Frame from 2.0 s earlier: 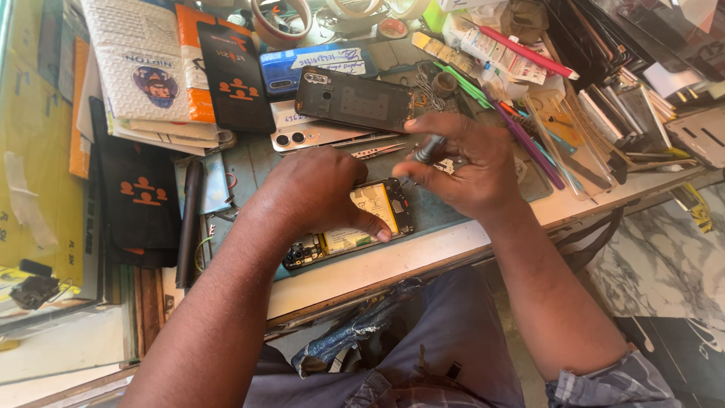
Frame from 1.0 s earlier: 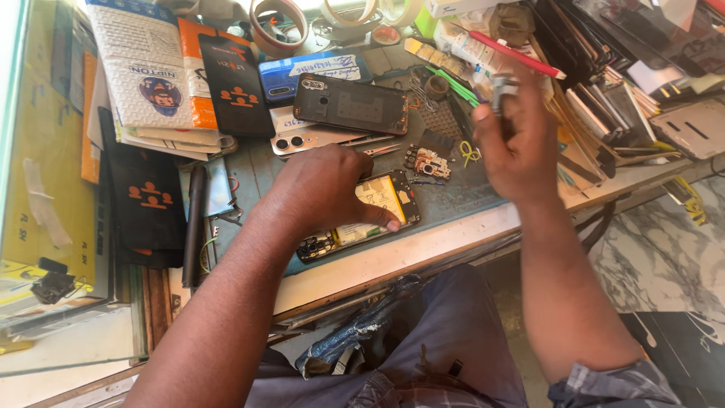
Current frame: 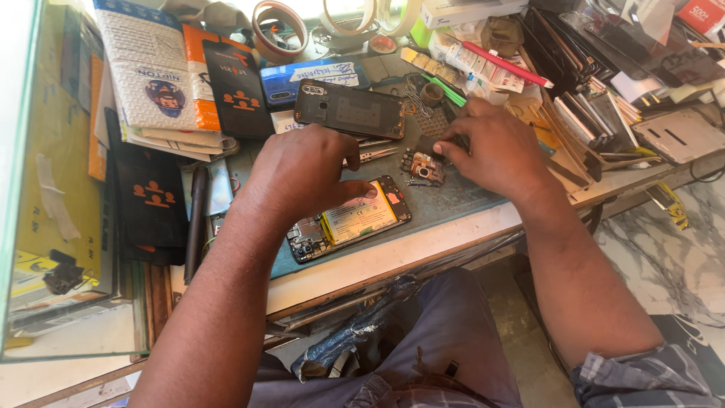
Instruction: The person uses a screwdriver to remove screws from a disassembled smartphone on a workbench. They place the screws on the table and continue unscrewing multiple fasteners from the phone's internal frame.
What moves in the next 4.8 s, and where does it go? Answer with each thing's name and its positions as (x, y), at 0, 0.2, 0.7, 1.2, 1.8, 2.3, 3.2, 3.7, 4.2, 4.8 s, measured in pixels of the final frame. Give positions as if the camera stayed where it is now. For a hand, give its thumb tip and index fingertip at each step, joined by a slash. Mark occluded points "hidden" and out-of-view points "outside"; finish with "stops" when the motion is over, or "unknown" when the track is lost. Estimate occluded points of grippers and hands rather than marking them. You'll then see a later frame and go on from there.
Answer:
black motherboard cover plate: (426, 164) (426, 157) (428, 121) (395, 154) (366, 138) (322, 173) (295, 229) (292, 230) (291, 233) (287, 241)
fingerprint sensor with flex cable: hidden hidden (413, 166) (413, 166) (413, 166) (413, 166) (413, 166) (413, 166) (413, 163) (397, 159)
left hand: (367, 193)/(346, 167) (362, 188)/(346, 165) (358, 170)/(348, 155) (369, 163)/(365, 148) (346, 127)/(348, 114) (327, 142)/(341, 132) (280, 209)/(278, 197) (286, 208)/(281, 196) (285, 210)/(280, 196) (284, 214)/(276, 200)
right hand: (439, 151)/(451, 141) (443, 143)/(455, 139) (451, 110)/(455, 107) (407, 128)/(407, 126) (391, 141)/(367, 127) (355, 158)/(354, 141) (319, 192)/(297, 183) (395, 140)/(389, 130) (437, 151)/(434, 141) (410, 154)/(408, 144)

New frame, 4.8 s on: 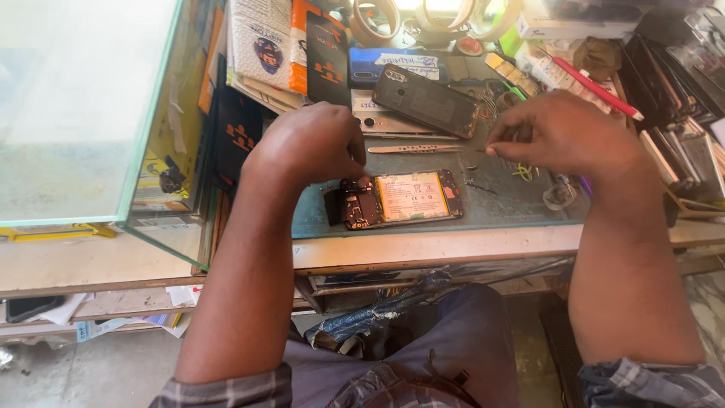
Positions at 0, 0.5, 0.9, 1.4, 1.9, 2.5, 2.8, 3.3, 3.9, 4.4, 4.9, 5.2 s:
black motherboard cover plate: (356, 205) (362, 199) (368, 195) (380, 189) (380, 190) (346, 155) (375, 173) (414, 192) (393, 191) stops
fingerprint sensor with flex cable: (477, 155) (399, 124) (404, 118) (409, 118) (408, 115) (406, 114) (408, 113) (407, 111) (406, 112) (403, 114) stops
left hand: (359, 180)/(354, 166) (369, 227)/(359, 176) (365, 218)/(360, 172) (374, 216)/(373, 165) (365, 210)/(372, 167) (333, 165)/(354, 111) (362, 164)/(388, 148) (417, 184)/(428, 171) (388, 236)/(373, 170) (378, 217)/(378, 163) (370, 212)/(375, 158) (372, 202)/(380, 161)
right hand: (491, 153)/(490, 144) (415, 121)/(416, 115) (421, 117)/(427, 110) (422, 113)/(428, 108) (425, 111)/(431, 107) (425, 107)/(432, 105) (426, 107)/(435, 102) (426, 105)/(435, 98) (423, 106)/(431, 102) (424, 110)/(430, 107) stops

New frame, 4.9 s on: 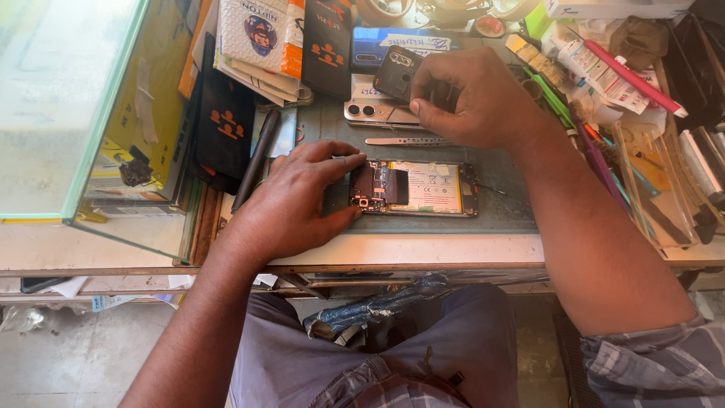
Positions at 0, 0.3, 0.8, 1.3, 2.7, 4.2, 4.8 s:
gray precision screwdriver: hidden hidden hidden (579, 159) (579, 159) (553, 130) (542, 144)
fingerprint sensor with flex cable: (395, 111) (394, 112) (385, 121) (372, 149) (508, 112) (487, 165) (487, 165)
left hand: (354, 213)/(363, 156) (356, 203)/(367, 159) (368, 206)/(360, 172) (366, 187)/(345, 155) (363, 223)/(360, 148) (362, 219)/(358, 157) (366, 219)/(361, 157)
right hand: (417, 107)/(425, 105) (416, 106)/(423, 104) (409, 116)/(418, 109) (398, 144)/(396, 137) (519, 114)/(519, 121) (544, 131)/(589, 71) (536, 149)/(565, 107)

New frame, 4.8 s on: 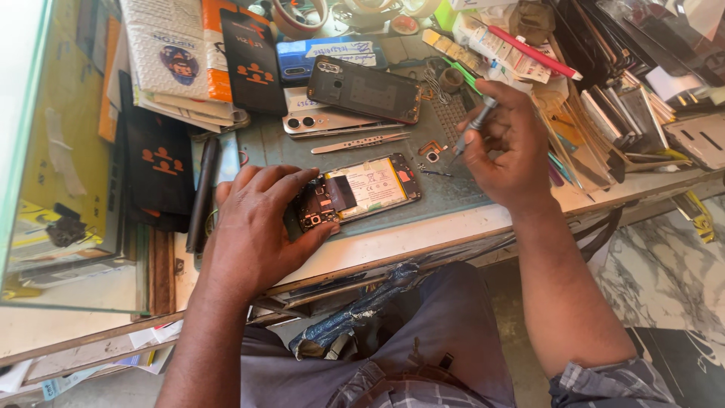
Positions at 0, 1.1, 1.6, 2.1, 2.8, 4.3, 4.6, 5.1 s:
gray precision screwdriver: (473, 127) (328, 88) (319, 109) (308, 120) (307, 127) (309, 152) (314, 156) (318, 151)
left hand: (330, 230)/(312, 171) (323, 212)/(318, 196) (327, 207)/(316, 191) (315, 198)/(309, 183) (308, 195)/(308, 188) (324, 215)/(311, 202) stops
right hand: (470, 132)/(485, 90) (337, 109)/(326, 48) (326, 137)/(308, 70) (313, 147)/(297, 77) (312, 151)/(305, 89) (328, 168)/(298, 129) (327, 184)/(305, 143) (324, 181)/(299, 135)

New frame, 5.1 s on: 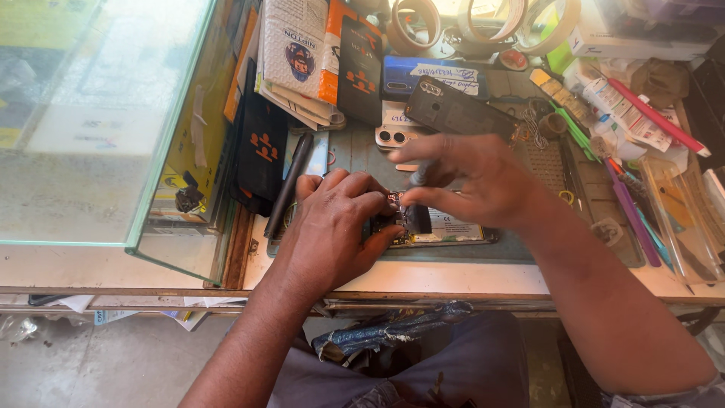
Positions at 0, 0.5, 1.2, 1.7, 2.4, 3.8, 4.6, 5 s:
gray precision screwdriver: (419, 178) (410, 185) (416, 188) (403, 161) (436, 140) (426, 182) (420, 185) (417, 182)
left hand: (395, 235)/(387, 216) (393, 236)/(387, 215) (393, 233)/(383, 216) (393, 234)/(384, 217) (393, 235)/(385, 218) (403, 247)/(372, 228) (403, 244)/(391, 199) (406, 250)/(404, 236)
right hand: (408, 204)/(396, 154) (404, 203)/(384, 156) (421, 205)/(394, 161) (412, 213)/(385, 180) (433, 177)/(438, 81) (411, 205)/(405, 166) (411, 207)/(399, 166) (406, 205)/(395, 160)

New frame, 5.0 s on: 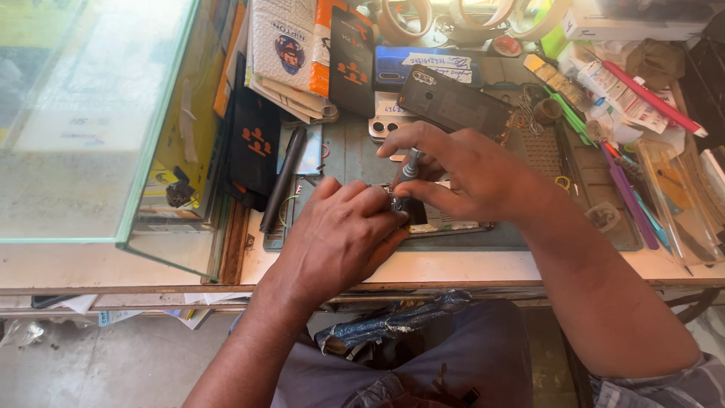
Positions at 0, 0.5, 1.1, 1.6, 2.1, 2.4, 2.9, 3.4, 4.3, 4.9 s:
gray precision screwdriver: (410, 170) (413, 171) (530, 131) (516, 144) (459, 127) (410, 127) (403, 144) (408, 138) (395, 143) (384, 154)
left hand: (402, 240)/(400, 226) (402, 237)/(403, 220) (403, 239)/(392, 219) (405, 244)/(398, 214) (389, 220)/(386, 196) (378, 197)/(370, 186) (374, 197)/(369, 192) (366, 186)/(361, 184) (408, 275)/(382, 213) (430, 310)/(395, 216)
right hand: (400, 194)/(387, 149) (398, 194)/(390, 146) (502, 138)/(530, 81) (494, 153)/(510, 105) (441, 149)/(450, 86) (382, 152)/(388, 90) (381, 167)/(390, 105) (395, 158)/(409, 93) (381, 169)/(390, 105) (373, 177)/(370, 120)

